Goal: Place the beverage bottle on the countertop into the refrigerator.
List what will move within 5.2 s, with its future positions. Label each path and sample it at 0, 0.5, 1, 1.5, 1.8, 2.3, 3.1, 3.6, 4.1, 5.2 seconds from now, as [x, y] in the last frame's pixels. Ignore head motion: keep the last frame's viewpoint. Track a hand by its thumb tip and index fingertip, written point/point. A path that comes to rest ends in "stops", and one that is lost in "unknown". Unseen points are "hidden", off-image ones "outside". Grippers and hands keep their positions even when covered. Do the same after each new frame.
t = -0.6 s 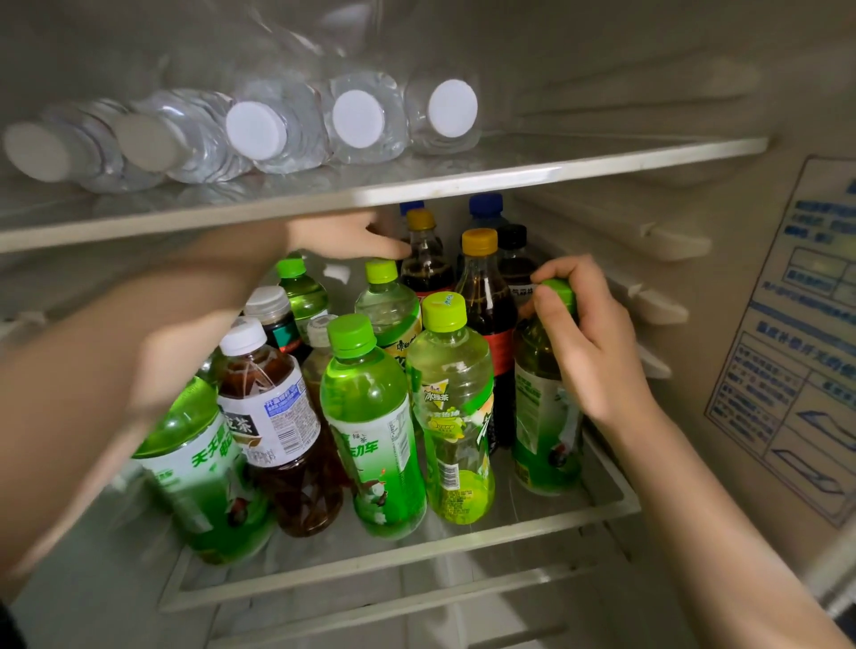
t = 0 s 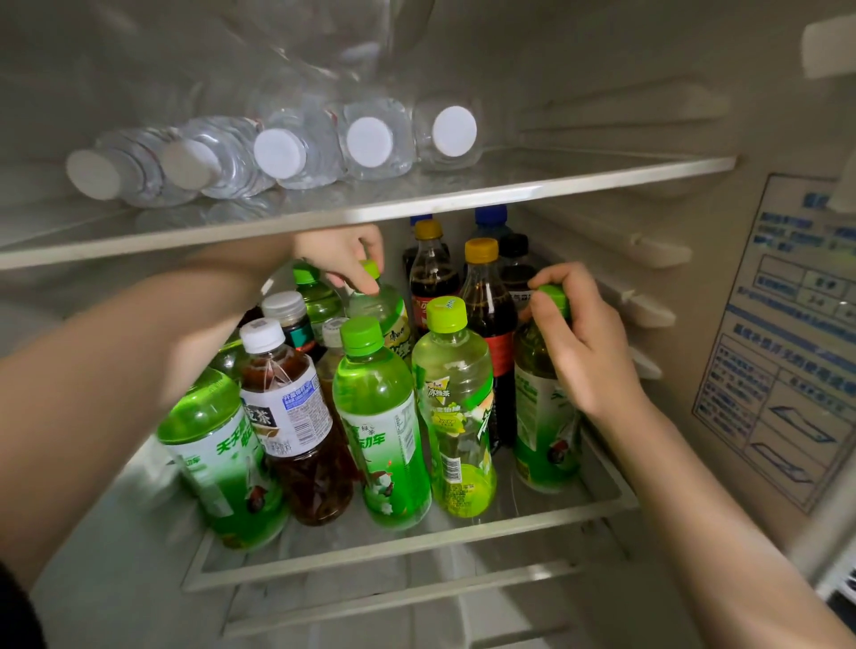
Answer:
lime-capped iced green tea bottle: [380, 321] [374, 304] [375, 303] [376, 296] [376, 296] [378, 296] [371, 291] [370, 277] [369, 250] [369, 250]
lime-capped iced green tea bottle: [457, 409] [457, 409] [457, 409] [457, 409] [457, 409] [457, 409] [457, 409] [457, 409] [455, 408] [400, 345]
left hand: [376, 292]/[380, 275] [373, 280]/[382, 257] [383, 295]/[384, 260] [379, 284]/[382, 254] [384, 294]/[377, 245] [379, 293]/[377, 242] [398, 258]/[382, 228] [448, 279]/[417, 300] [471, 381]/[463, 328] [375, 296]/[390, 282]

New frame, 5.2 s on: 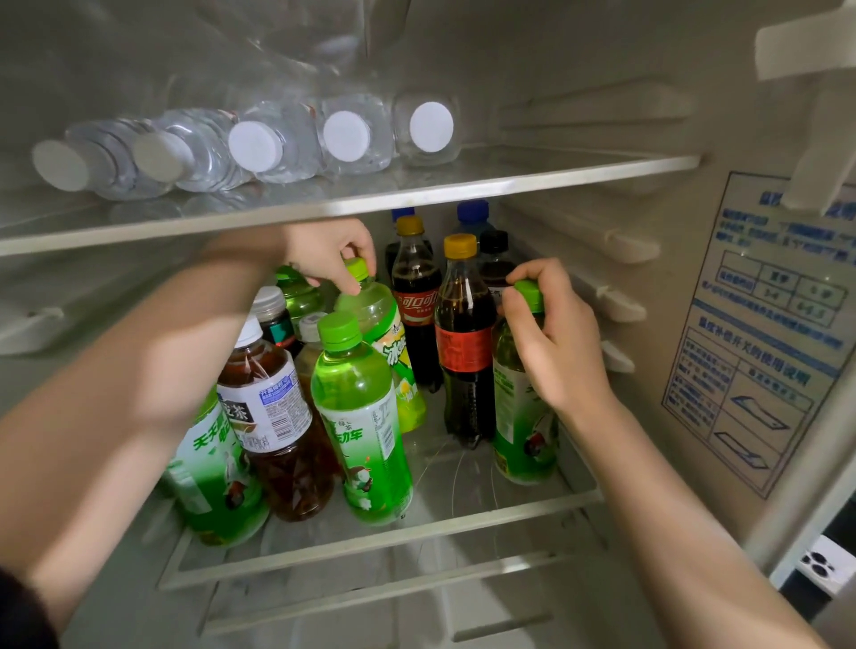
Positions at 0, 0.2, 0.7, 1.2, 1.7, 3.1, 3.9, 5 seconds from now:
lime-capped iced green tea bottle: [383, 341] [356, 315] [357, 306] [356, 305] [354, 299] [338, 283] stops
yellow-capped Coke Zero bottle: [465, 343] [465, 343] [465, 343] [465, 343] [465, 343] [429, 340] [422, 334] [422, 330]
left hand: [357, 291]/[372, 278] [335, 289]/[351, 271] [349, 305]/[360, 270] [348, 312]/[361, 271] [366, 283]/[373, 236] [427, 295]/[456, 251] [420, 290]/[439, 250] [414, 286]/[439, 211]

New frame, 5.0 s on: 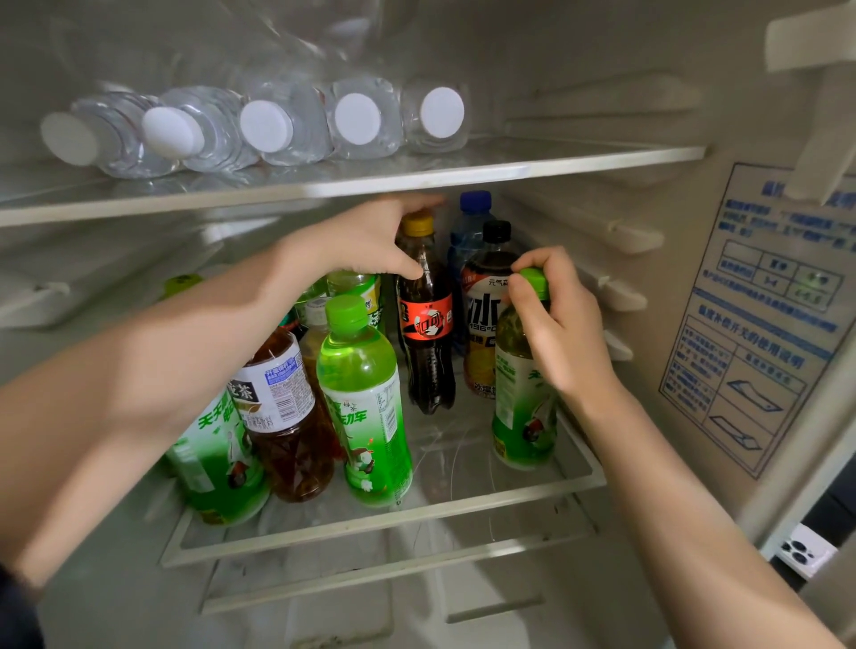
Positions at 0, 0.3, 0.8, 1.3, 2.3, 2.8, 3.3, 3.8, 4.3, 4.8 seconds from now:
bright green bottle with white-green label: [364, 403] [364, 403] [364, 403] [364, 403] [364, 403] [385, 406] [471, 440] [502, 446] [505, 440] [491, 429]
white-capped amber energy drink bottle: [313, 351] [313, 351] [313, 351] [313, 351] [313, 351] [313, 351] [334, 394] [387, 408] [399, 409] [389, 394]
left hand: [418, 273]/[444, 199] [417, 231]/[427, 201] [392, 329]/[396, 294] [385, 321]/[383, 307] [246, 298]/[266, 272] [319, 308]/[327, 277] [323, 313]/[361, 303] [412, 324]/[430, 307] [419, 359]/[409, 292] [424, 415]/[369, 351]
right hand: [514, 275]/[511, 270] [512, 276]/[512, 269] [509, 277]/[520, 262] [516, 313]/[541, 252] [358, 337]/[382, 274] [343, 394]/[388, 323] [457, 441]/[520, 368] [476, 440]/[530, 354] [476, 428]/[524, 349] [466, 410]/[509, 343]

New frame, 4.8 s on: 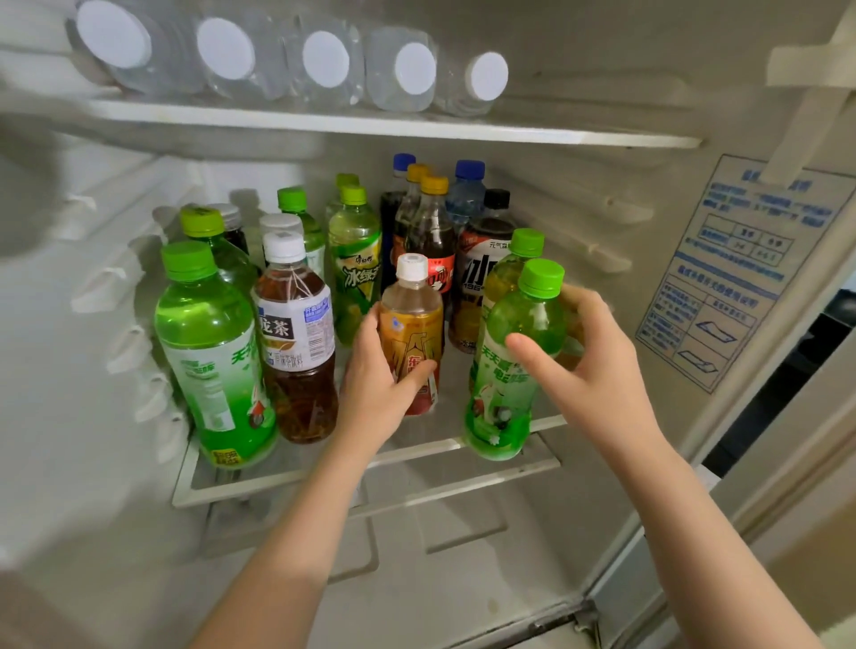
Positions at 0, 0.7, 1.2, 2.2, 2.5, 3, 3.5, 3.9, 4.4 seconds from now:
bright green bottle with white-green label: [515, 361] [480, 358] [404, 355] [359, 348] [367, 338] stops
white-capped amber energy drink bottle: [411, 337] [432, 322] stops
white-capped brown oolong tea bottle: [296, 339] [296, 339] [300, 337] [247, 430] [326, 446] [500, 409] [574, 350] [548, 339] [540, 331]
bright green bottle with white-green label: [215, 357] [215, 357] [215, 357] [215, 357] [215, 357] [215, 357] [215, 357] [237, 359] [237, 360]
left hand: [433, 360]/[379, 301] [316, 349]/[299, 319] [309, 266]/[313, 224] [256, 325]/[246, 293] [361, 332]/[336, 311] [566, 313]/[527, 288] [225, 212]/[227, 219] [236, 275]/[205, 232] [229, 278]/[215, 235]
right hand: [509, 339]/[540, 286] [479, 334]/[489, 282] [384, 324]/[404, 269] [343, 311]/[375, 250] [400, 401]/[390, 353] [470, 429]/[507, 355] [559, 353]/[595, 300] [531, 343]/[562, 294] [526, 335]/[548, 287]

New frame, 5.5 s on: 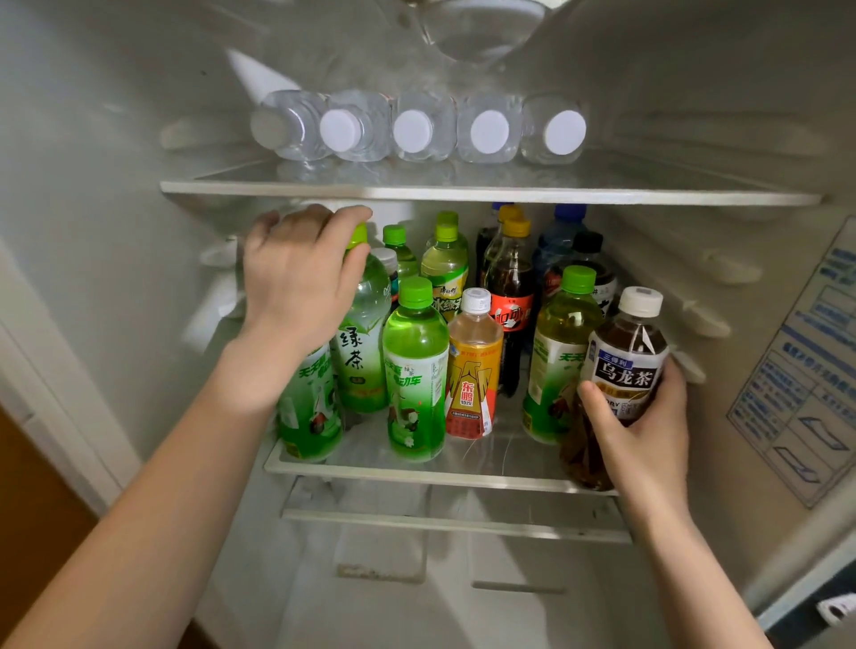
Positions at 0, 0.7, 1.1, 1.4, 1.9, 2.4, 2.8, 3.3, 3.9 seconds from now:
green-capped yellowish tea bottle: [563, 356] [563, 356] [563, 356] [563, 356] [563, 356] [590, 332] [592, 335] [636, 357] [746, 391]
white-capped brown oolong tea bottle: [618, 388] [619, 386] [631, 402] [666, 438] [665, 441] [645, 436] [647, 469] [547, 492] [533, 492]
green tea bottle with black calligraphy: [358, 332] [348, 385] [455, 404] [552, 396] [595, 390] [599, 378] stops
left hand: [355, 242]/[350, 214] [353, 280]/[358, 244] [452, 296]/[457, 264] [561, 304]/[555, 281] [603, 303]/[581, 284] [604, 285]/[598, 280] [607, 282]/[601, 284] [684, 293]/[688, 290] [855, 247]/[835, 254]
right hand: [582, 385]/[638, 342] [581, 390]/[646, 347] [593, 409]/[665, 362] [617, 447]/[709, 412] [618, 455]/[701, 411] [595, 453]/[684, 406] [601, 483]/[684, 423] [516, 502]/[548, 428] [500, 500]/[542, 431]

